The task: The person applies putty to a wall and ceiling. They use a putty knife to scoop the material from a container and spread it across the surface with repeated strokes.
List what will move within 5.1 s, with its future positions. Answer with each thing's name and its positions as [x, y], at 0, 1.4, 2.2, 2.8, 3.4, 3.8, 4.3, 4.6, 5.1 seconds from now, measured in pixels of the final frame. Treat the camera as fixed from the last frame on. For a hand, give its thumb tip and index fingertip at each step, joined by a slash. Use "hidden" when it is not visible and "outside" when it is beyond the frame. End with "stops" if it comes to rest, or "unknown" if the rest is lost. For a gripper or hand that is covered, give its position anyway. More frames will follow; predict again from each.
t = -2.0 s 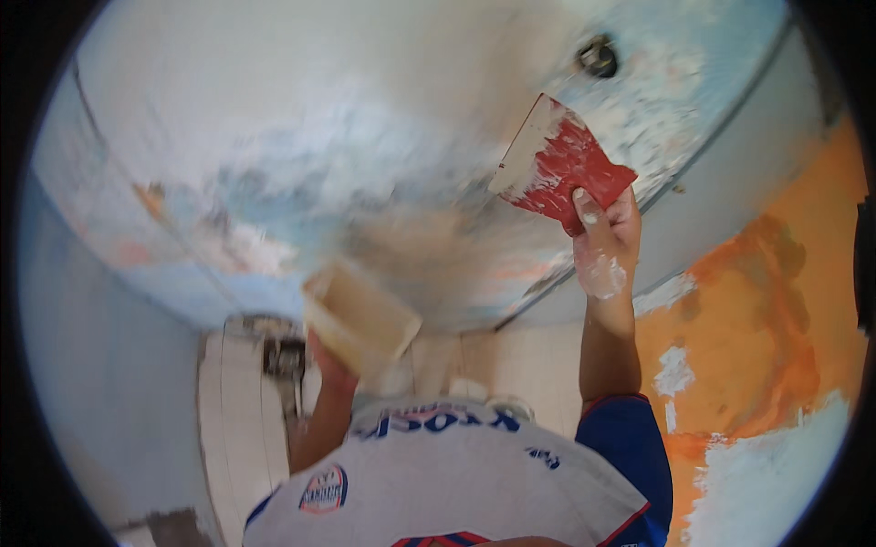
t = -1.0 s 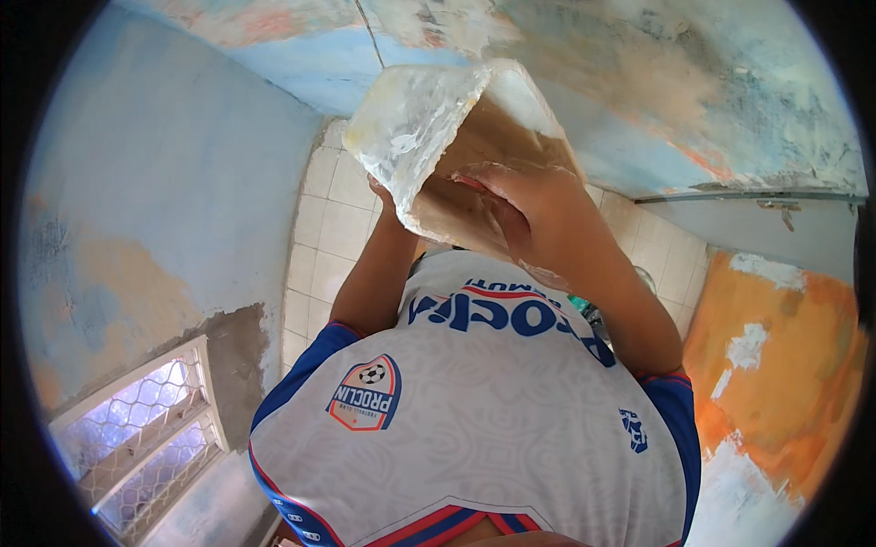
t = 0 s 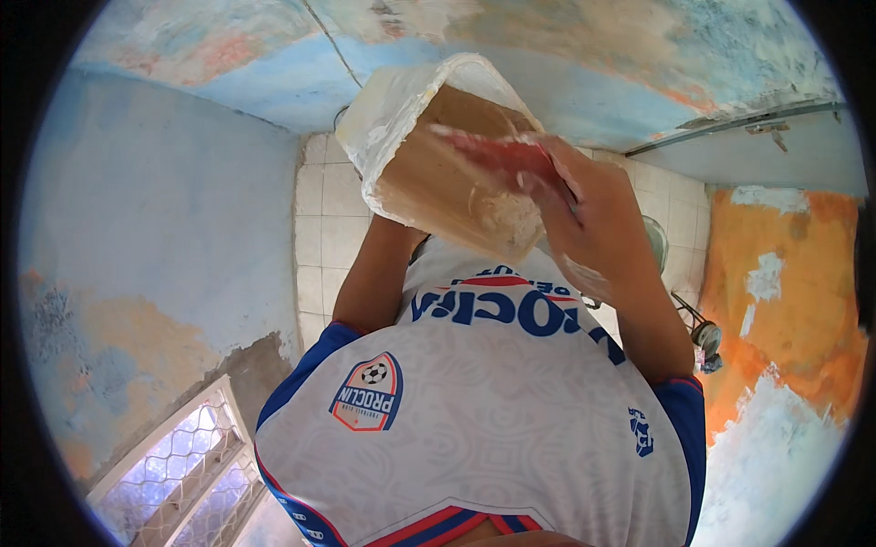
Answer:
plastic putty container: [441, 157] [510, 71] [548, 71] [573, 73] [568, 78] [564, 84] [576, 80] [570, 79] [568, 84]
left hand: [373, 149]/[421, 111] [452, 73]/[485, 48] unknown

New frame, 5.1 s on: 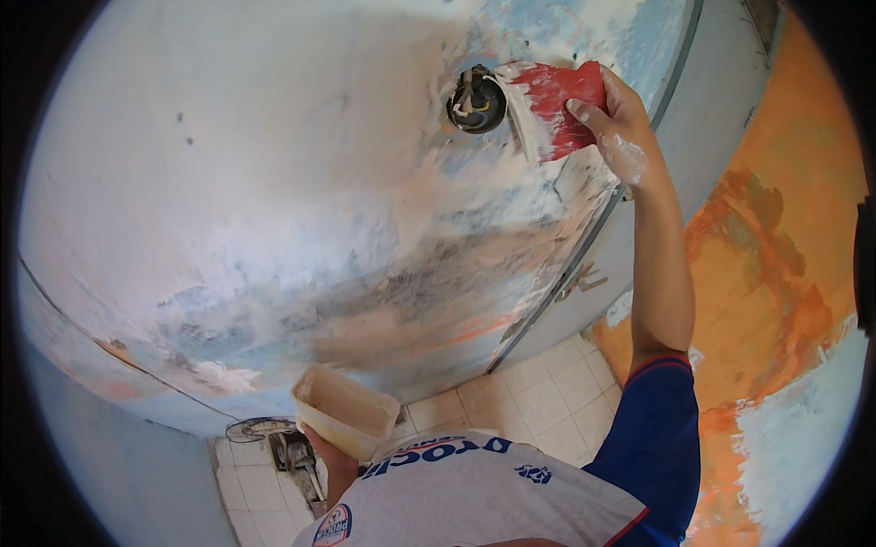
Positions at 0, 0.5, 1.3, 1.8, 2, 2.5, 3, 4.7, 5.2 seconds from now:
red putty knife: [550, 109] [567, 108] [563, 149] [693, 11] [650, 32] [684, 16] [688, 50] outside outside
left hand: [304, 426]/[323, 400] [303, 430]/[323, 409] [304, 433]/[326, 403] [304, 418]/[335, 395] [308, 420]/[338, 398] [312, 428]/[343, 408] [317, 432]/[346, 404] [304, 440]/[324, 417] [306, 451]/[323, 422]
right hand: [571, 100]/[566, 79] [590, 96]/[577, 71] [587, 144]/[588, 124] [688, 24]/outside [643, 65]/[644, 35] [680, 39]/[681, 11] [677, 74]/[686, 47] outside outside

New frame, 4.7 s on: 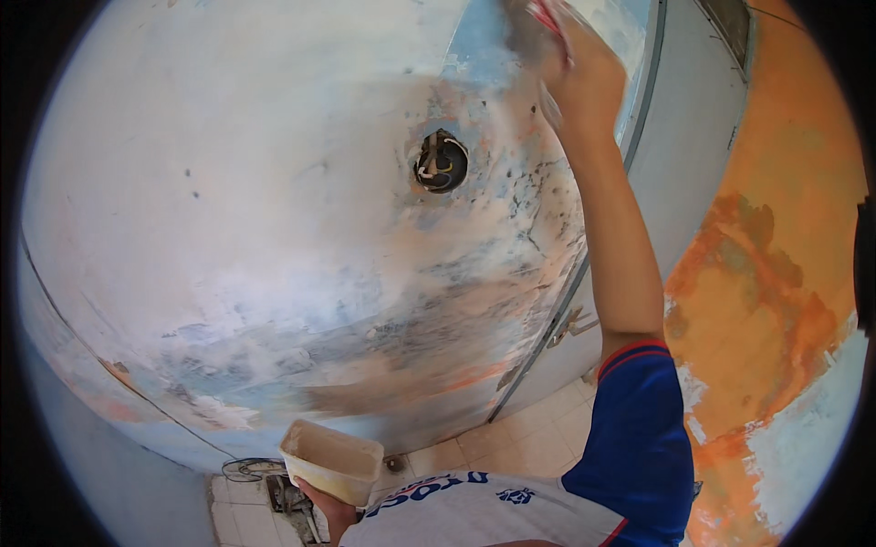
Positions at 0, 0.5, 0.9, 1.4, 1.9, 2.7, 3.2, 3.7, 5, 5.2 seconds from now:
red putty knife: [547, 21] outside [499, 88] outside outside [533, 47] [618, 46] [659, 98] [638, 129] [631, 80]
plastic putty container: [331, 462] [334, 467] [333, 468] [333, 468] [330, 468] [330, 462] [328, 456] [334, 456] [334, 451] [348, 443]
right hand: [555, 51]/[544, 11] [574, 9]/outside [510, 117]/[490, 86] [522, 32]/outside [587, 5]/outside [518, 83]/[506, 52] [623, 83]/[618, 59] [654, 109]/[657, 85] [641, 154]/[639, 127] [638, 120]/[628, 90]

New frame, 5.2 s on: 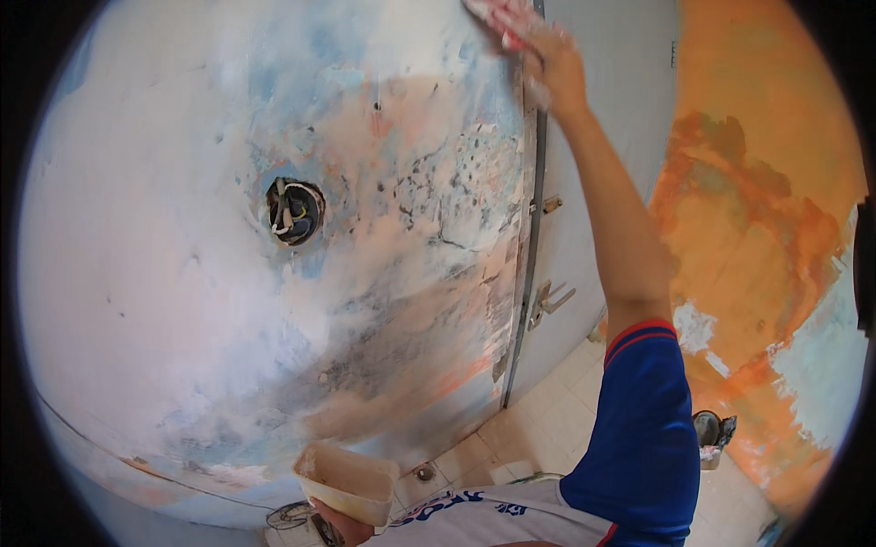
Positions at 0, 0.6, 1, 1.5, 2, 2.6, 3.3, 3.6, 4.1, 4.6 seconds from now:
red putty knife: [498, 19] [536, 12] [489, 254] [487, 48] [480, 373] outside outside outside outside [344, 544]
plastic putty container: [346, 481] [356, 476] [359, 480] [361, 482] [333, 506] hidden hidden hidden hidden [327, 521]
left hand: [303, 499]/[330, 474] [314, 489]/[342, 466] [321, 498]/[341, 471] [323, 499]/[345, 475] [295, 522]/[306, 494] unknown
right hand: [526, 62]/[498, 31] [538, 37]/[518, 8] [509, 268]/[493, 249] [515, 84]/[496, 52] [487, 376]/[486, 357] outside outside outside outside [358, 545]/[349, 536]

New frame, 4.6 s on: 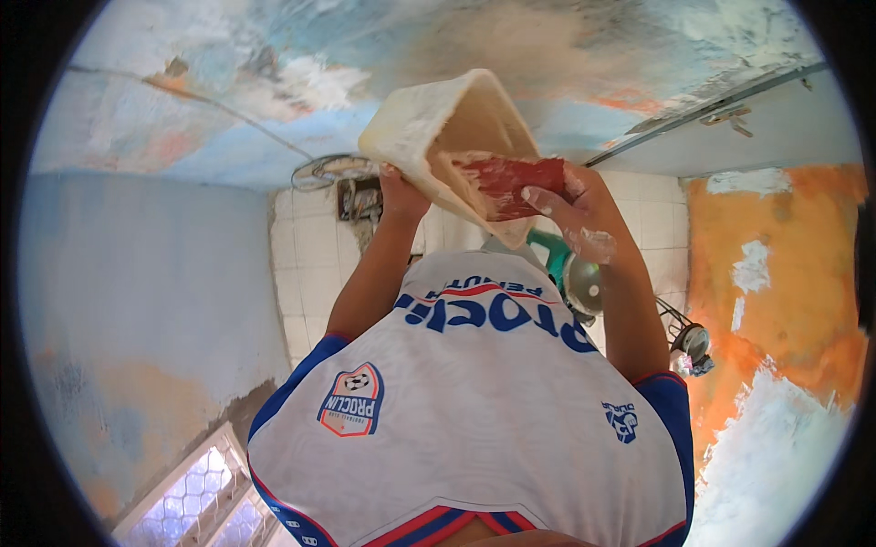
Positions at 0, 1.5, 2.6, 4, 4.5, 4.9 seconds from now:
red putty knife: [504, 183] hidden hidden [751, 69] hidden [763, 51]
plastic putty container: [449, 153] [493, 87] hidden [495, 102] [519, 97] [518, 99]
left hand: [383, 151]/[414, 118] [440, 83]/[474, 64] unknown

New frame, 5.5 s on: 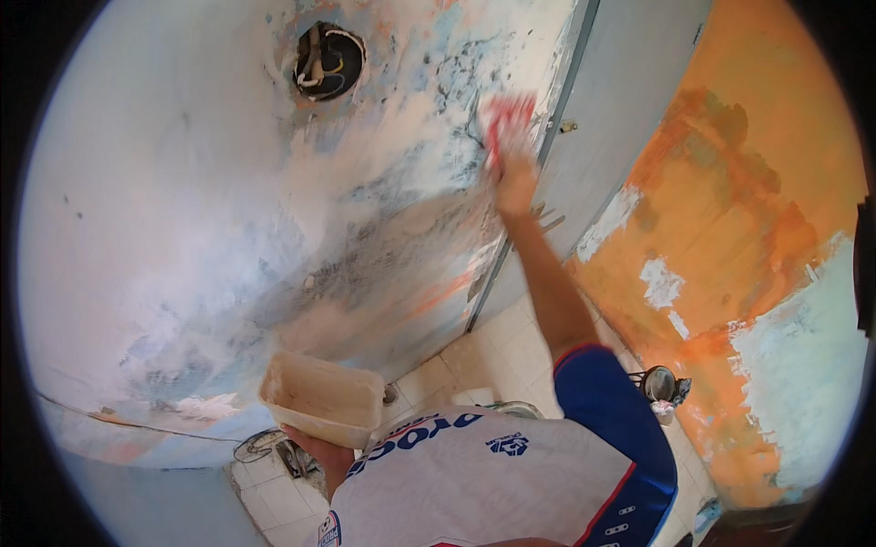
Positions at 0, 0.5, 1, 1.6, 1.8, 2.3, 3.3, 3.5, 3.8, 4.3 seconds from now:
red putty knife: [506, 123] [549, 116] [495, 252] [487, 295] [497, 310] [365, 412] [259, 546] [263, 542] [273, 534] [278, 513]
plastic putty container: [320, 398] [320, 400] [307, 414] [296, 420] [298, 424] [302, 427] [275, 518] [274, 516] [274, 508] [263, 488]
left hand: [283, 427]/[300, 392] [281, 429]/[295, 393] [276, 444]/[293, 416] [269, 448]/[283, 414] [271, 453]/[287, 421] [251, 454]/[255, 416] [231, 540]/[235, 510] [222, 528]/[229, 498] [211, 504]/[221, 475] [213, 506]/[228, 472]
right hand: [496, 158]/[499, 128] [537, 146]/[544, 113] [504, 263]/[497, 245] [495, 297]/[490, 284] [496, 312]/[495, 302] [381, 413]/[367, 402] outside/[250, 546] outside/[249, 543] [281, 542]/[260, 533] [294, 514]/[279, 502]

